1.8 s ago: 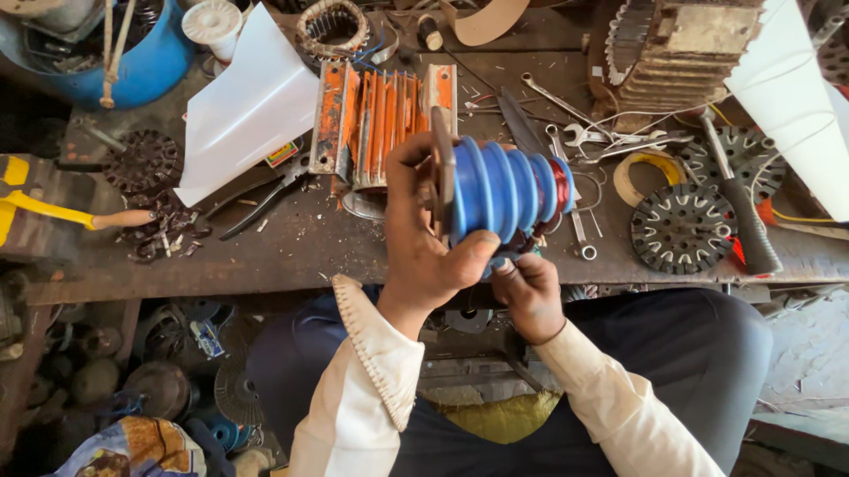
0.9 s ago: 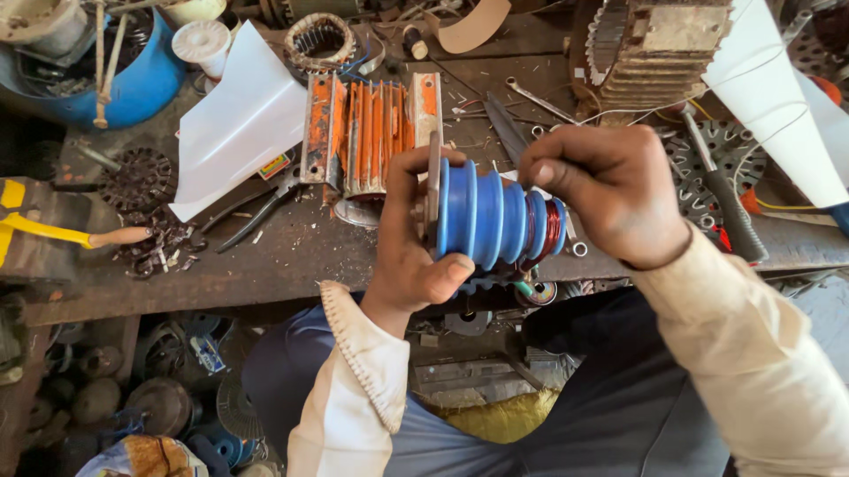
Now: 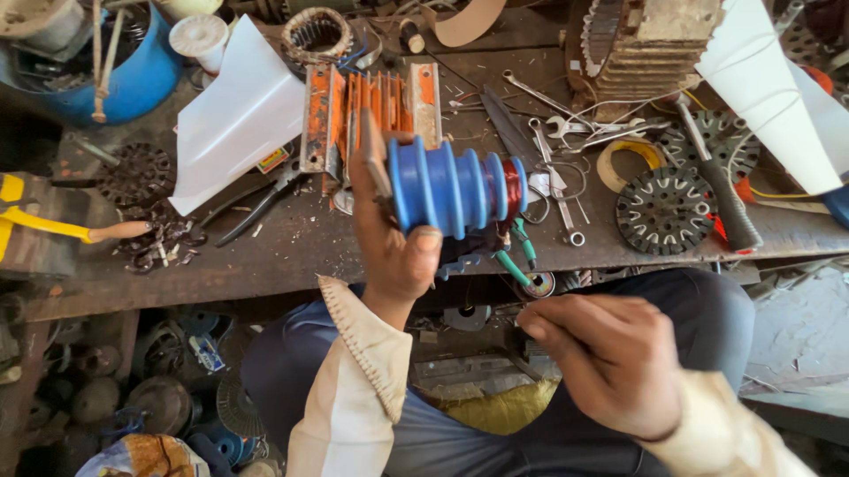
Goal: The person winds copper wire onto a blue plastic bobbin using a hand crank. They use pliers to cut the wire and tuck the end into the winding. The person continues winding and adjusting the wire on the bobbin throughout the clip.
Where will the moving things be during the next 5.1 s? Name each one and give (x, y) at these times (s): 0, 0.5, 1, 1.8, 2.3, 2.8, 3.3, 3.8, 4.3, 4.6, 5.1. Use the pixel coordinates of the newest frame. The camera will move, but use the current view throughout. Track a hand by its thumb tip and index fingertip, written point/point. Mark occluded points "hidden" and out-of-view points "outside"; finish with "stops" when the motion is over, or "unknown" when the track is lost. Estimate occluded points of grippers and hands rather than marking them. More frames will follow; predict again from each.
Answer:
blue stepped plastic bobbin: (451, 191) (484, 215) (453, 186) (480, 182) (458, 168) (503, 214) (477, 192) (507, 218) (467, 188) (444, 176) (504, 199)
copper wire: (511, 189) (543, 221) (512, 182) (539, 188) (516, 160) (551, 218) (533, 194) (558, 224) (522, 186) (498, 170) (556, 206)
left hand: (433, 235)/(398, 144) (465, 258)/(439, 161) (438, 228)/(400, 140) (454, 218)/(433, 130) (436, 205)/(403, 121) (491, 251)/(448, 155) (457, 232)/(420, 143) (488, 254)/(454, 155) (443, 218)/(419, 134) (427, 212)/(391, 138) (481, 239)/(449, 145)
right hand: (538, 322)/(530, 313) (503, 170)/(496, 179) (496, 305)/(490, 305) (511, 181)/(505, 169) (493, 277)/(487, 285) (592, 152)/(579, 148) (495, 255)/(487, 253) (596, 219)/(583, 217) (500, 218)/(483, 217) (518, 312)/(510, 310) (510, 167)/(504, 166)

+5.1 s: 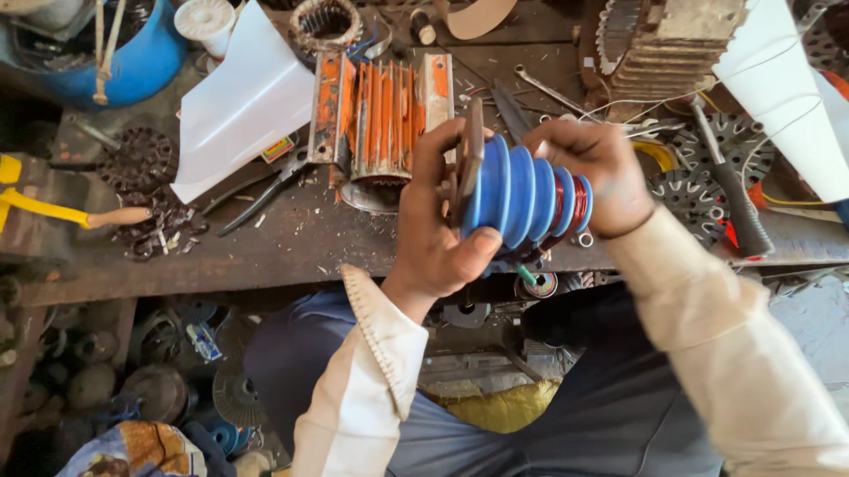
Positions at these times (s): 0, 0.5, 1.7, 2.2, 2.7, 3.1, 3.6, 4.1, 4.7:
blue stepped plastic bobbin: (520, 195) (494, 184) (479, 185) (525, 206) (462, 189) (495, 215) (506, 224) (476, 202) (508, 209)
copper wire: (569, 204) (543, 180) (527, 182) (575, 213) (508, 186) (547, 208) (557, 221) (527, 193) (557, 210)
left hand: (496, 235)/(464, 137) (482, 222)/(427, 129) (464, 229)/(423, 138) (505, 253)/(470, 146) (446, 234)/(401, 132) (478, 263)/(440, 155) (482, 264)/(450, 158) (469, 247)/(424, 149) (487, 248)/(450, 144)
right hand: (523, 162)/(517, 162) (553, 329)/(542, 326) (542, 330)/(531, 323) (562, 155)/(551, 154) (494, 292)/(486, 296) (634, 212)/(598, 217) (502, 236)/(501, 219) (551, 342)/(539, 325) (507, 207)/(494, 190)

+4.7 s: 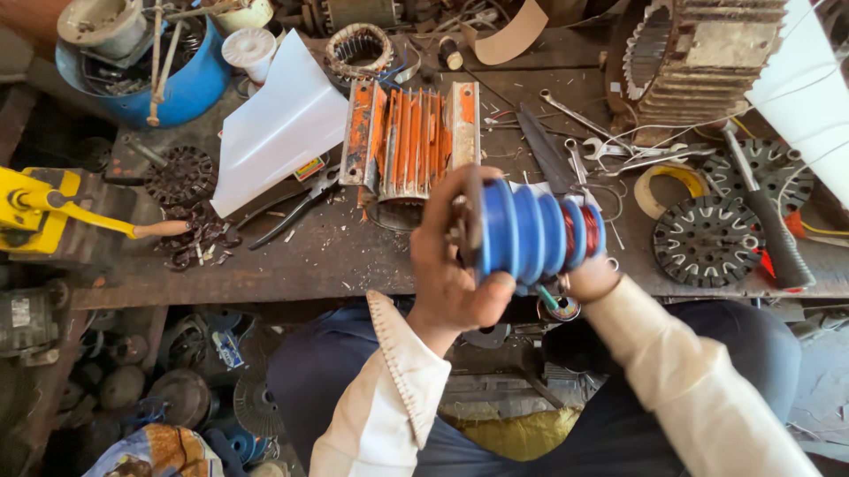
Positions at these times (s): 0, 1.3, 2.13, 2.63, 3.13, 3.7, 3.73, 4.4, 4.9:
blue stepped plastic bobbin: (531, 233) (515, 225) (558, 234) (548, 243) (535, 226) (567, 247) (567, 247) (566, 239) (537, 206)
copper wire: (580, 232) (558, 218) (604, 237) (596, 242) (585, 227) (615, 256) (615, 257) (619, 240) (585, 205)
left hand: (509, 272)/(475, 168) (502, 266)/(469, 171) (538, 284)/(495, 179) (533, 288)/(494, 179) (520, 265)/(481, 162) (545, 292)/(515, 186) (544, 290)/(514, 184) (553, 280)/(519, 176) (524, 245)/(473, 156)
right hand: (528, 227)/(516, 210) (519, 281)/(509, 291) (528, 249)/(526, 213) (663, 291)/(645, 296) (507, 283)/(510, 288) (568, 195)/(562, 186) (553, 206)/(547, 194) (624, 189)/(612, 190) (572, 350)/(564, 341)

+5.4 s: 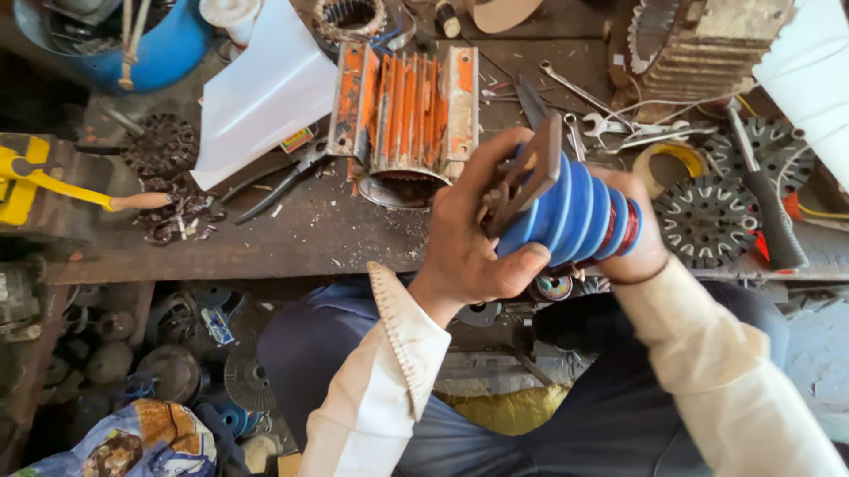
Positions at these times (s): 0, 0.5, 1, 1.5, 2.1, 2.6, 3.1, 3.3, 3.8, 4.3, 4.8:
blue stepped plastic bobbin: (566, 209) (523, 208) (517, 182) (516, 165) (500, 156) (500, 162) (510, 171) (519, 169) (525, 192) (546, 216) (549, 201)
copper wire: (621, 225) (556, 220) (556, 201) (558, 179) (543, 156) (544, 170) (551, 185) (560, 177) (577, 185) (592, 228) (585, 204)
left hand: (539, 253)/(515, 146) (495, 236)/(487, 141) (485, 217)/(447, 109) (493, 200)/(437, 101) (488, 194)/(437, 124) (488, 210)/(419, 120) (494, 210)/(446, 130) (506, 211)/(454, 129) (509, 236)/(462, 141) (527, 258)/(488, 154) (528, 241)/(482, 144)
right hand: (549, 206)/(545, 191) (530, 212)/(519, 199) (539, 270)/(547, 261) (548, 251)/(554, 238) (541, 229)/(549, 218) (554, 236)/(562, 232) (518, 236)/(506, 234) (514, 244)/(506, 240) (634, 279)/(631, 269) (525, 222)/(528, 194) (516, 248)/(518, 234)

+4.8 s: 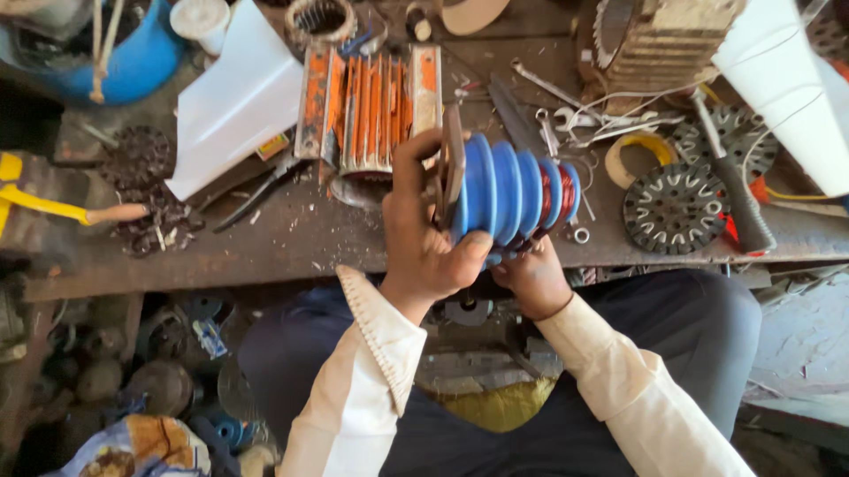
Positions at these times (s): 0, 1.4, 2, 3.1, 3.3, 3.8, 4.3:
blue stepped plastic bobbin: (508, 192) (473, 185) (487, 185) (487, 187) (513, 206) (495, 194) (523, 226)
copper wire: (557, 193) (522, 184) (543, 188) (538, 186) (561, 205) (545, 194) (570, 234)
left hand: (487, 233)/(442, 138) (453, 226)/(416, 131) (464, 225)/(430, 135) (472, 233)/(427, 139) (492, 254)/(449, 151) (474, 241)/(430, 144) (493, 269)/(466, 158)
right hand: (492, 241)/(493, 227) (548, 319)/(542, 311) (481, 237)/(475, 225) (527, 322)/(522, 320) (614, 246)/(603, 251) (497, 284)/(497, 272) (539, 157)/(539, 158)

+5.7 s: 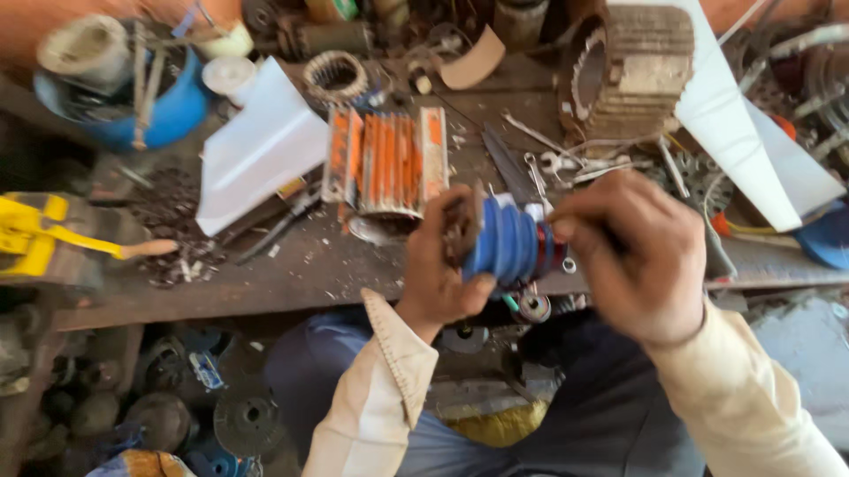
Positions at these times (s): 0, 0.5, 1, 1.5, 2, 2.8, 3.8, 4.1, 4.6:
blue stepped plastic bobbin: (508, 242) (471, 225) (491, 245) (481, 209) (496, 245) (497, 240) (481, 219) (496, 217) (509, 227)
copper wire: (549, 248) (501, 225) (528, 245) (515, 210) (516, 259) (529, 245) (507, 231) (544, 212) (530, 242)
left hand: (492, 272)/(467, 191) (451, 260)/(422, 173) (474, 281)/(456, 195) (476, 241)/(436, 169) (466, 273)/(460, 195) (476, 274)/(456, 194) (462, 249)/(444, 178) (485, 252)/(451, 175) (492, 253)/(476, 178)
right hand: (570, 233)/(568, 227) (492, 307)/(486, 306) (525, 183)/(527, 180) (524, 321)/(522, 315) (501, 225)/(496, 220) (515, 199)/(510, 191) (493, 295)/(491, 293) (591, 268)/(577, 261) (513, 204)/(499, 218)

